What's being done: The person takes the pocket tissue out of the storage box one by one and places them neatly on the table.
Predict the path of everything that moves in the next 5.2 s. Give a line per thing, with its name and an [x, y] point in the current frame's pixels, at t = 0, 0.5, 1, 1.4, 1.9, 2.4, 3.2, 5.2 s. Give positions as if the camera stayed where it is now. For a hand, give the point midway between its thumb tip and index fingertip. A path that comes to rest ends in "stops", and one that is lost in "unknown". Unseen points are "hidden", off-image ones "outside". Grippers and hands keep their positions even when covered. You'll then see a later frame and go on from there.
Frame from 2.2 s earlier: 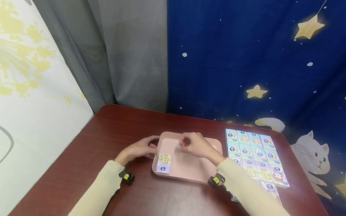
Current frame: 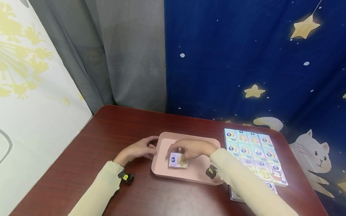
purple cartoon pocket tissue pack: [178, 160] [184, 160] [190, 159] [198, 156] [214, 157] [233, 159] [269, 175] hidden
right hand: [173, 159] [179, 157] [186, 155] [194, 151] [210, 152] [231, 154] [268, 170] unknown

